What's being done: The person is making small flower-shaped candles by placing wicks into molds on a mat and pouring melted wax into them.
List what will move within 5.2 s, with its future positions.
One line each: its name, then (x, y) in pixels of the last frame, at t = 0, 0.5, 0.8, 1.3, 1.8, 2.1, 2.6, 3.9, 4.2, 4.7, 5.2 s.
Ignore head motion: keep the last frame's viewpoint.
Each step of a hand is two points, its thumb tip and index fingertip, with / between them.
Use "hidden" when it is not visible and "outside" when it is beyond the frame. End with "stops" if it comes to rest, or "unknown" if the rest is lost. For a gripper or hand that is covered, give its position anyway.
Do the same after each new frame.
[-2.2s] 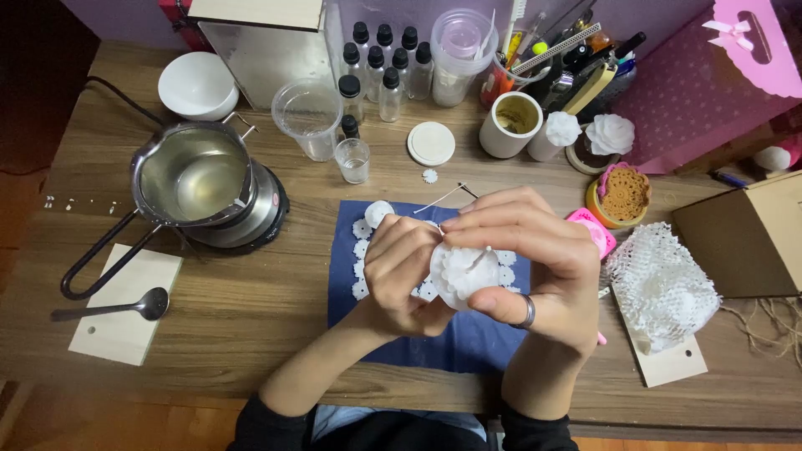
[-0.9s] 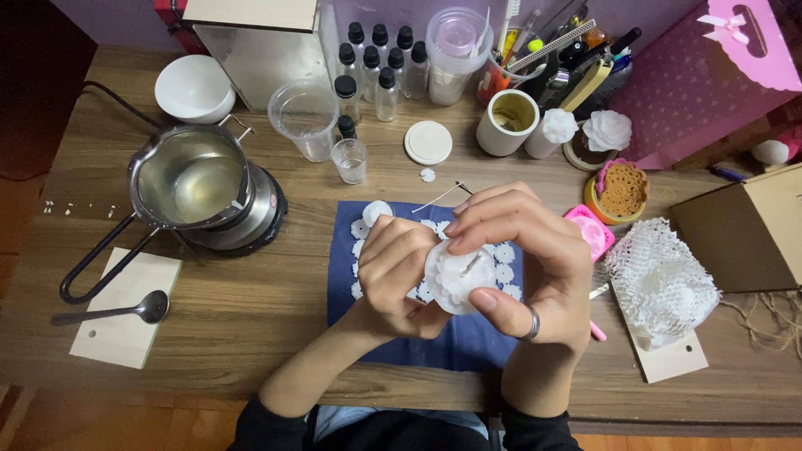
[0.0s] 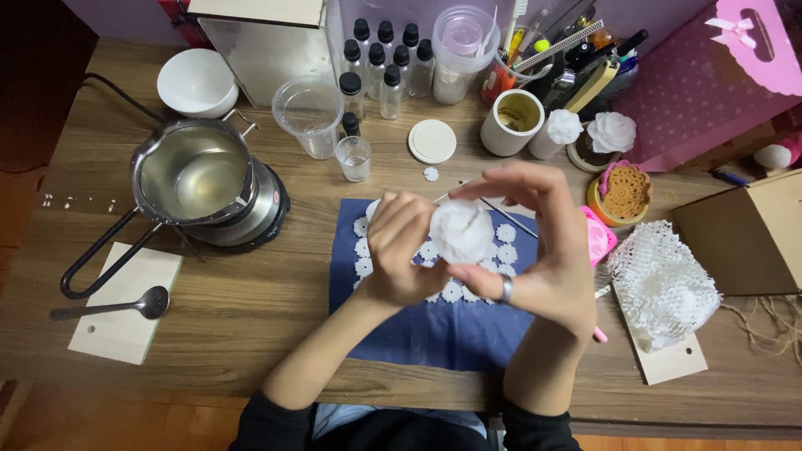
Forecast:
white flower candle with wick: (461, 232) (458, 176) (438, 172) (421, 176) (421, 180) stops
left hand: (456, 254)/(439, 232) (456, 206)/(441, 180) (399, 208)/(397, 169) (395, 241)/(395, 190) (391, 233)/(392, 202) (393, 232)/(391, 203) (397, 226)/(396, 205) (398, 230)/(396, 207) (396, 231)/(396, 204) (399, 230)/(398, 201) (407, 217)/(394, 201)
right hand: (447, 272)/(490, 176) (442, 201)/(472, 144) (431, 193)/(445, 145) (419, 197)/(425, 161) (417, 203)/(425, 168) (418, 202)/(427, 166) (420, 202)/(425, 165) (420, 204)/(421, 157) (474, 170)/(504, 187) (552, 199)/(587, 216) (548, 210)/(558, 220)

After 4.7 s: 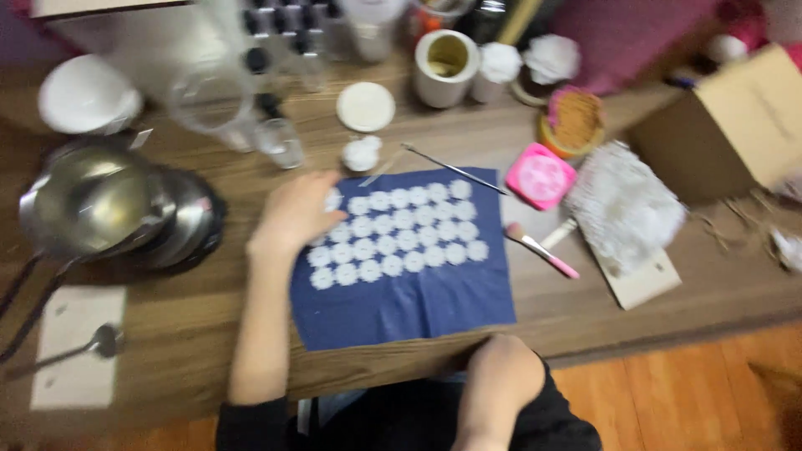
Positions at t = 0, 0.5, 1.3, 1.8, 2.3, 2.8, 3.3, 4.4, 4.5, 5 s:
steel melting pot with black handle: (83, 200) (83, 200) (83, 200) (83, 200) (83, 200) (83, 200) (83, 200) (94, 206) (96, 205) (141, 195)
small flat white wax flower disc: (325, 194) (325, 194) (325, 194) (321, 194) (307, 179) (313, 189) (379, 225) (369, 263) (370, 261) hidden
left hand: (342, 215)/(334, 184) (345, 200)/(331, 186) (336, 212)/(329, 178) (322, 204)/(318, 183) (315, 188)/(308, 172) (325, 199)/(308, 172) (30, 258)/outside (85, 287)/(52, 290) (84, 287)/(50, 289) (116, 284)/(72, 271)
right hand: (447, 164)/(494, 174) (484, 163)/(499, 171) (293, 194)/(309, 196) unknown

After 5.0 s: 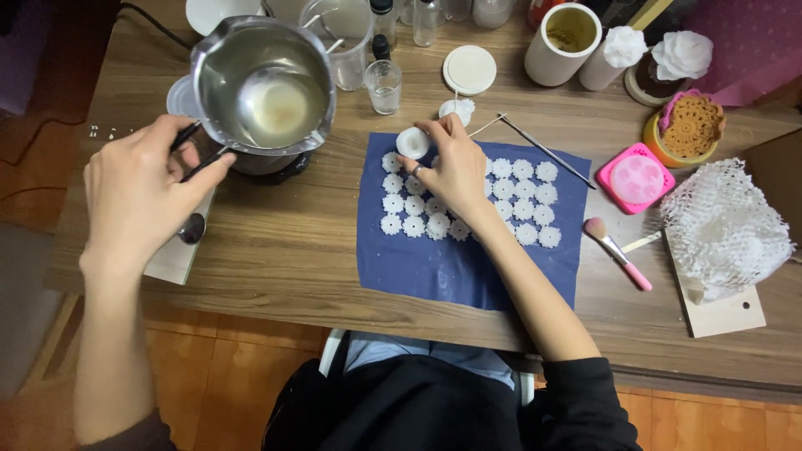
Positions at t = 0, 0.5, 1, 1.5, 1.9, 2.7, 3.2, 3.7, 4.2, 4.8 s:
steel melting pot with black handle: (264, 85) (289, 91) (340, 127) (356, 132) (366, 130) (373, 130) stops
hollow white wax flower: (414, 143) (414, 152) (404, 200) (402, 207) (405, 204) stops
left hand: (226, 158)/(195, 136) (248, 160)/(216, 133) (287, 191)/(258, 163) (300, 197)/(273, 170) (306, 195)/(282, 170) (312, 187)/(288, 168) stops
right hand: (398, 157)/(417, 127) (406, 165)/(414, 132) (393, 216)/(403, 200) (394, 227)/(398, 211) (394, 219)/(403, 206) (397, 219)/(415, 208) stops

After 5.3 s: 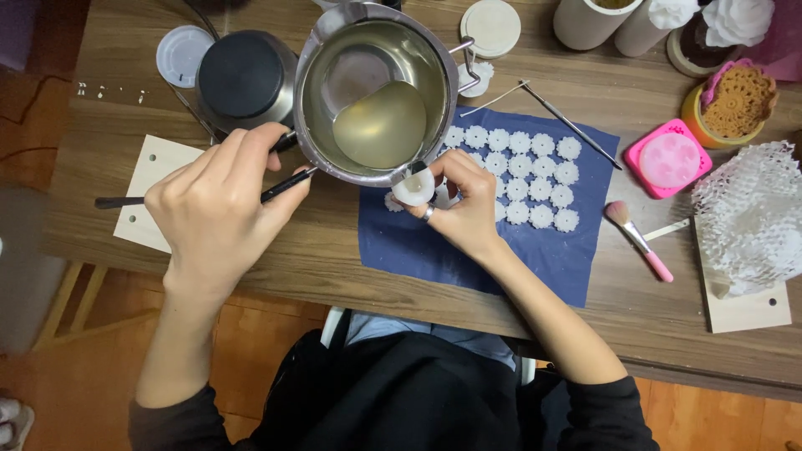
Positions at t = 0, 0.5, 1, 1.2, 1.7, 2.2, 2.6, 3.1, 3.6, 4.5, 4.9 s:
steel melting pot with black handle: (376, 95) (377, 95) (377, 92) (373, 91) (312, 74) (294, 75) (350, 91) (370, 95) (377, 93) stops
left hand: (305, 156)/(280, 139) (309, 156)/(280, 139) (308, 154)/(280, 136) (303, 160)/(277, 136) (268, 142)/(228, 117) (248, 142)/(208, 125) (300, 157)/(258, 130) (311, 152)/(277, 135) (317, 154)/(279, 130) stops

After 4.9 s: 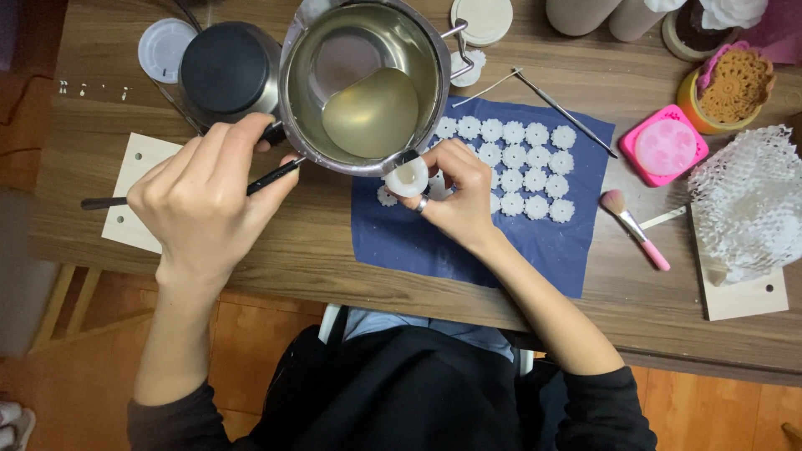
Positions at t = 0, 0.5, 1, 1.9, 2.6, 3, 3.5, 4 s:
steel melting pot with black handle: (363, 83) (364, 84) (364, 84) (278, 59) (186, 47) stops
left hand: (304, 153)/(265, 125) (305, 154)/(263, 123) (304, 150)/(264, 124) (238, 119)/(205, 106) (162, 116)/(131, 115) (165, 114)/(134, 106) (200, 132)/(102, 76) (418, 206)/(377, 137)
right hand: (394, 191)/(421, 181) (393, 188)/(421, 180) (394, 187)/(422, 180) (395, 185)/(424, 180) (397, 173)/(424, 172) (394, 173)/(426, 169) (396, 173)/(427, 171) (393, 181)/(418, 174)

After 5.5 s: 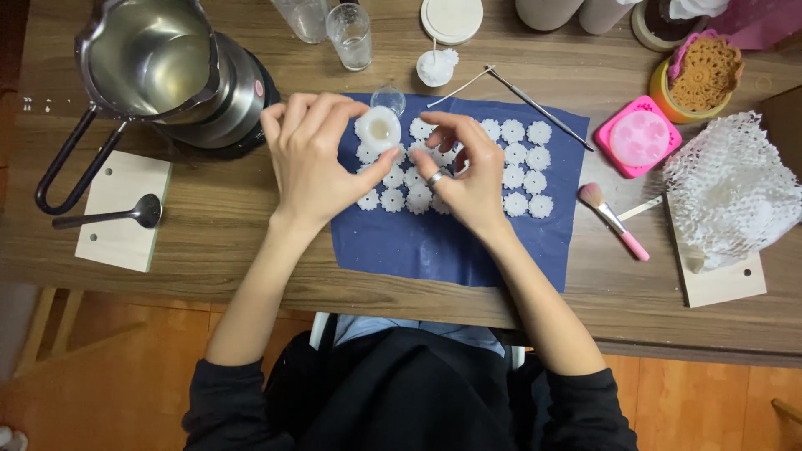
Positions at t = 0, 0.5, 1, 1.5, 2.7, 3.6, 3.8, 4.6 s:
hollow white wax flower: (378, 128) (382, 93) (383, 95) (383, 97) (384, 102) (384, 102) (384, 102) (376, 100)
left hand: (401, 147)/(367, 117) (400, 108)/(372, 82) (401, 108)/(375, 85) (401, 109)/(375, 87) (403, 119)/(376, 91) (404, 120)/(373, 88) (402, 119)/(369, 82) (353, 99)/(352, 83)
right hand: (416, 153)/(422, 122) (452, 133)/(449, 120) (442, 139)/(441, 127) (437, 139)/(438, 128) (434, 144)/(435, 129) (431, 148)/(433, 132) (422, 191)/(427, 164) (399, 117)/(404, 76)

